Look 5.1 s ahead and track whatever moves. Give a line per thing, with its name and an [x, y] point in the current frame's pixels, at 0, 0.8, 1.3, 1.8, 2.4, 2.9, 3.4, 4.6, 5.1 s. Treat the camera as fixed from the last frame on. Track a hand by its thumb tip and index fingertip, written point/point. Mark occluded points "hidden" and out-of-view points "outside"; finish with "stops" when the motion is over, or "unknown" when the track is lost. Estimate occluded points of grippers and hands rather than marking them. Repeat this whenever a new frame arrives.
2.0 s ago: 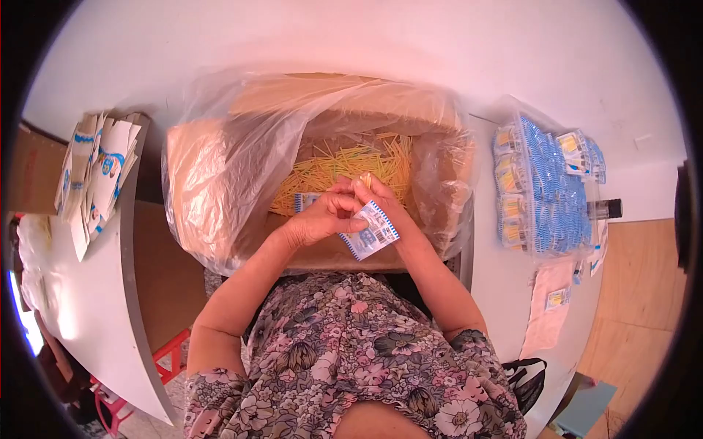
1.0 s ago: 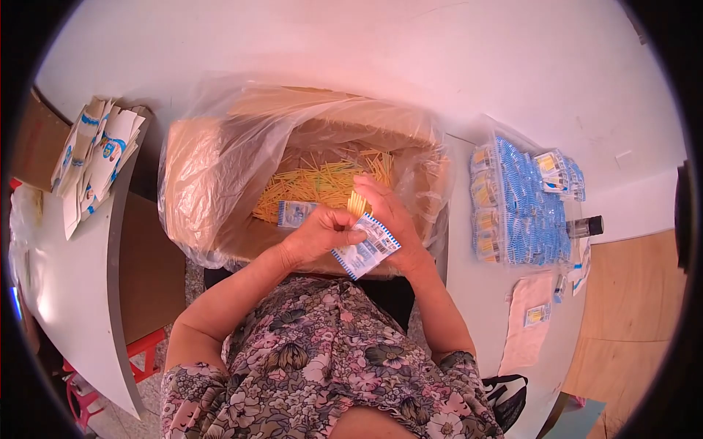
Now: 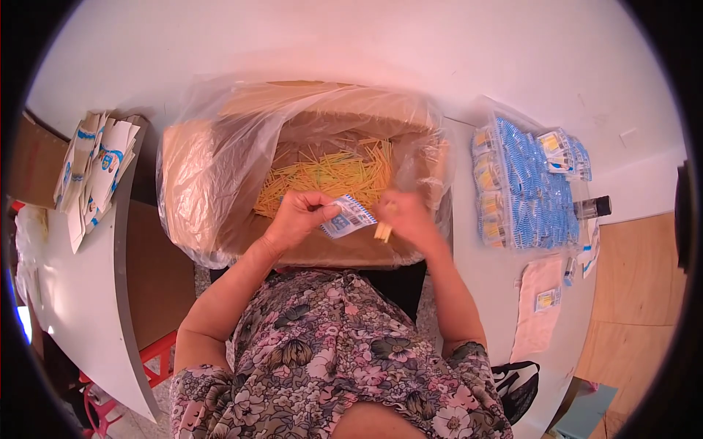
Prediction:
blue and white plastic pouch: [346, 216] [353, 216] [347, 211] [356, 215] [369, 222] [395, 225] [544, 292] stops
bundle of yellow sticks: [386, 223] [411, 224] [402, 230] [396, 239] [384, 205] hidden hidden hidden hidden
blue and white plastic pouch: [297, 208] [297, 208] [297, 208] [297, 208] [297, 208] [297, 208] [297, 208] [309, 210] [318, 211]
left hand: [336, 211]/[339, 213] [343, 214]/[344, 209] [342, 207]/[346, 208] [347, 218]/[349, 212] [358, 231]/[365, 222] [382, 227]/[382, 230] [282, 218]/[284, 200] [292, 206]/[299, 203] [304, 216]/[305, 214]
right hand: [379, 213]/[382, 211] [389, 204]/[395, 213] [386, 209]/[395, 218] [378, 223]/[385, 227] [373, 188]/[383, 193] [394, 235]/[410, 209] [551, 291]/[557, 284] [341, 184]/[341, 183] [320, 182]/[318, 178]

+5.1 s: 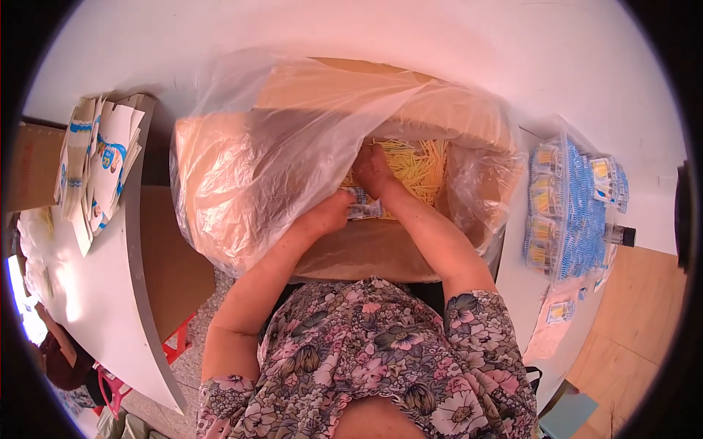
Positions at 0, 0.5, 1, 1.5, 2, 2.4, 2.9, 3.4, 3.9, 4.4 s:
blue and white plastic pouch: [362, 206] [360, 209] [362, 208] [355, 169] [369, 188] [377, 204] [370, 194] [351, 166] [348, 165] [371, 202]
bundle of yellow sticks: hidden hidden [390, 161] [375, 193] [371, 224] [381, 228] [373, 224] [395, 169] [390, 151] hidden
left hand: [348, 213]/[348, 210] [345, 210]/[345, 205] [347, 210]/[347, 202] [352, 181]/[358, 171] [362, 201]/[376, 189] [370, 212]/[378, 207] [362, 201]/[374, 194] [351, 175]/[357, 153] [348, 173]/[354, 156] [361, 209]/[371, 201]
right hand: [361, 168]/[358, 161] [391, 156]/[390, 148] [389, 143]/[381, 148] [373, 207]/[375, 215] [358, 208]/[350, 218] [366, 199]/[351, 204] [371, 202]/[355, 210] [388, 166]/[381, 169] [386, 131]/[387, 129] [381, 157]/[370, 164]

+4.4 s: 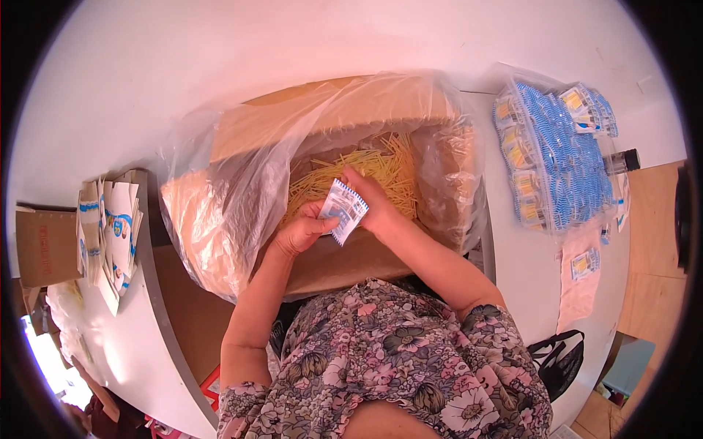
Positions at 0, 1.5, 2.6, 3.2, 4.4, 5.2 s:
blue and white plastic pouch: [343, 211] [373, 209] [380, 228] [378, 217] [397, 222] [409, 209]
bundle of yellow sticks: hidden [429, 212] [414, 223] [433, 214] [422, 203] [427, 188]
left hand: [335, 219]/[346, 209] [361, 212]/[368, 212] [374, 217]/[382, 217] [374, 215]/[377, 216] [390, 231]/[395, 220] [405, 215]/[409, 209]
right hand: [345, 167]/[338, 177] [422, 193]/[421, 214] [401, 218]/[413, 218] [427, 195]/[424, 207] [407, 190]/[418, 205] [418, 167]/[411, 183]

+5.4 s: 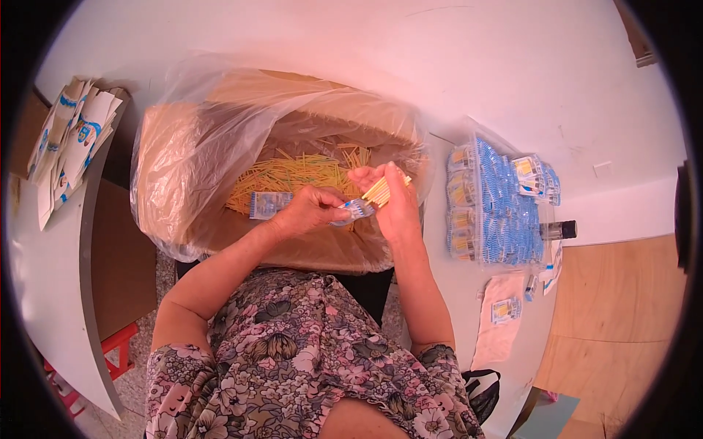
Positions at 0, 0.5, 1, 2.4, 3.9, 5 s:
blue and white plastic pouch: [353, 211] [342, 231] [337, 230] [336, 219] [504, 308] [504, 303]
bundle of yellow sticks: [383, 190] [361, 196] [358, 202] [377, 202] hidden hidden
blue and white plastic pouch: [270, 205] [270, 205] [270, 205] [270, 205] [270, 205] [286, 193]
left hand: [345, 216]/[348, 213] [332, 237]/[333, 235] [331, 235]/[334, 230] [331, 222]/[334, 220] [264, 187]/[268, 181] [276, 191]/[276, 187]
right hand: [391, 163]/[375, 173] [374, 168]/[360, 179] [365, 177]/[345, 184] [377, 178]/[381, 188] [514, 311]/[516, 308] [350, 217]/[348, 208]

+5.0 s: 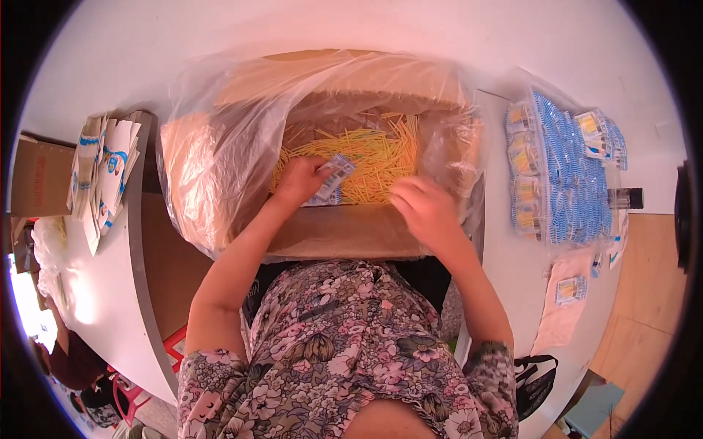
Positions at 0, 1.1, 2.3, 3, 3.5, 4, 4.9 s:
blue and white plastic pouch: [333, 176] [317, 162] [315, 153] [313, 154] stops
bundle of yellow sticks: hidden hidden hidden [386, 152] [372, 149] [377, 142] [382, 137]
left hand: [323, 174]/[322, 170] [299, 160]/[303, 156] [304, 151]/[306, 146] [302, 148]/[303, 142] [298, 152]/[300, 149] [299, 150]/[300, 143] [300, 149]/[299, 139]
right hand: [401, 200]/[397, 189] [369, 147]/[369, 139] [382, 146]/[383, 141] [386, 142]/[389, 143] [353, 136]/[361, 146] [358, 121]/[358, 131] [371, 120]/[364, 125]

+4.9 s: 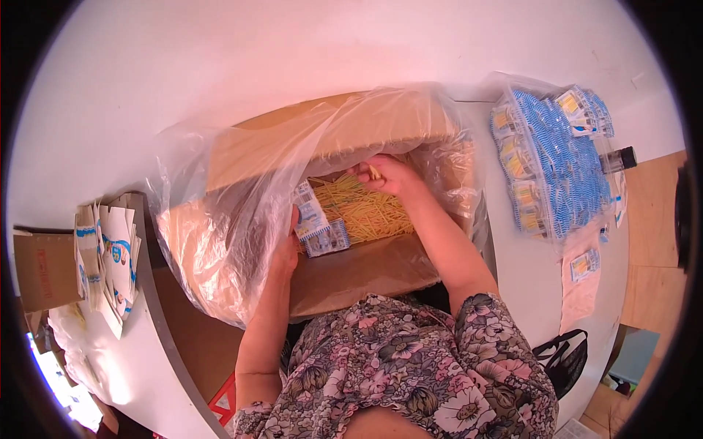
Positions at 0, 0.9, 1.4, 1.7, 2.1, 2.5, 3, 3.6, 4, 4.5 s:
blue and white plastic pouch: [309, 210] [359, 252] [401, 255] [408, 264] [404, 260] [396, 258] [376, 254] [369, 240] [392, 250] [397, 248]
bundle of yellow sticks: [373, 171] [374, 194] [392, 208] [403, 219] [390, 234] [393, 218] [405, 211] [423, 236] [409, 238] [402, 229]
left hand: [299, 207]/[295, 196] [354, 248]/[361, 240] [395, 253]/[399, 245] [404, 257]/[406, 250] [398, 253]/[398, 245] [394, 251]/[396, 243] [373, 253]/[372, 248] [362, 242]/[367, 240] [383, 253]/[387, 246] [387, 250]/[390, 245]
right hand: [358, 157]/[353, 164] [369, 165]/[364, 184] [382, 212]/[361, 207] [388, 225]/[376, 191] [382, 232]/[377, 214] [369, 224]/[391, 215] [397, 200]/[403, 201] [406, 222]/[412, 227] [387, 223]/[399, 229] [381, 242]/[394, 224]

